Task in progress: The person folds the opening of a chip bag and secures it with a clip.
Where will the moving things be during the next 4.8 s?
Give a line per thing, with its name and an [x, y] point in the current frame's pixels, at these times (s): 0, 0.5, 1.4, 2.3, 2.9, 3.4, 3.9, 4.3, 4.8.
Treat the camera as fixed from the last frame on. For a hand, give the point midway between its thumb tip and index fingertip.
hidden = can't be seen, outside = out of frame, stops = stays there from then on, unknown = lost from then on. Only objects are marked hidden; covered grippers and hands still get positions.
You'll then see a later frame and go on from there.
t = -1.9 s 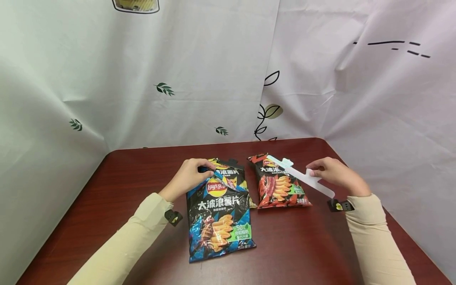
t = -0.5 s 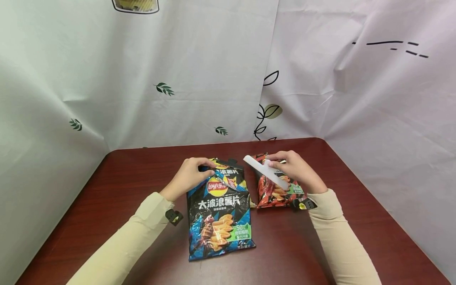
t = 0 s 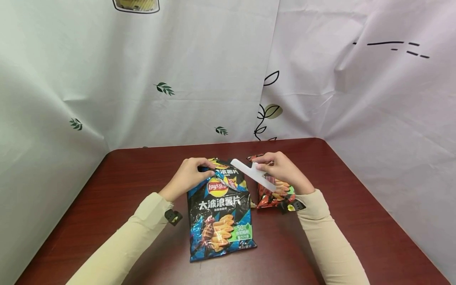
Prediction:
white bag clip: [254, 174] [244, 180] [238, 181] [233, 183] stops
left hand: [212, 172] [211, 173] [211, 171] [209, 169] [207, 168] [208, 169] [208, 169] [203, 166] [195, 169]
right hand: [252, 165] [241, 171] [235, 171] [228, 173] stops

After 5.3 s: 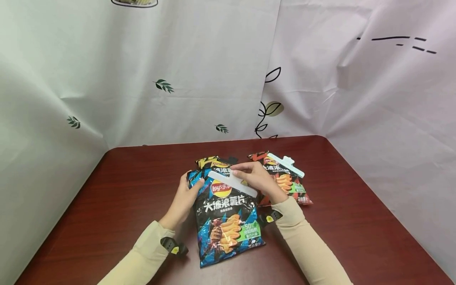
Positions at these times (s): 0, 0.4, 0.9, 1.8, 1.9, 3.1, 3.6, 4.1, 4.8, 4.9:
blue Lay's chip bag: [227, 216] [226, 217] [223, 217] [211, 213] [207, 213] [172, 208] [166, 203] [164, 197] [163, 193] [163, 192]
white bag clip: [233, 183] [232, 183] [230, 182] [220, 179] [217, 178] [182, 172] [176, 169] [174, 166] stops
left hand: [192, 176] [191, 176] [191, 177] [180, 172] [178, 171] [141, 169] [129, 163] stops
right hand: [228, 172] [228, 170] [231, 178] [223, 181] [220, 180] [185, 174] [178, 170] [176, 168] [180, 168] [180, 169]

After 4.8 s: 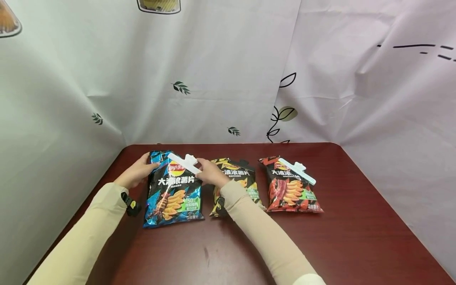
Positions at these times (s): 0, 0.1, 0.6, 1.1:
left hand: [148, 157] [147, 159] [149, 162] [155, 170]
right hand: [192, 168] [192, 168] [190, 173] [186, 181]

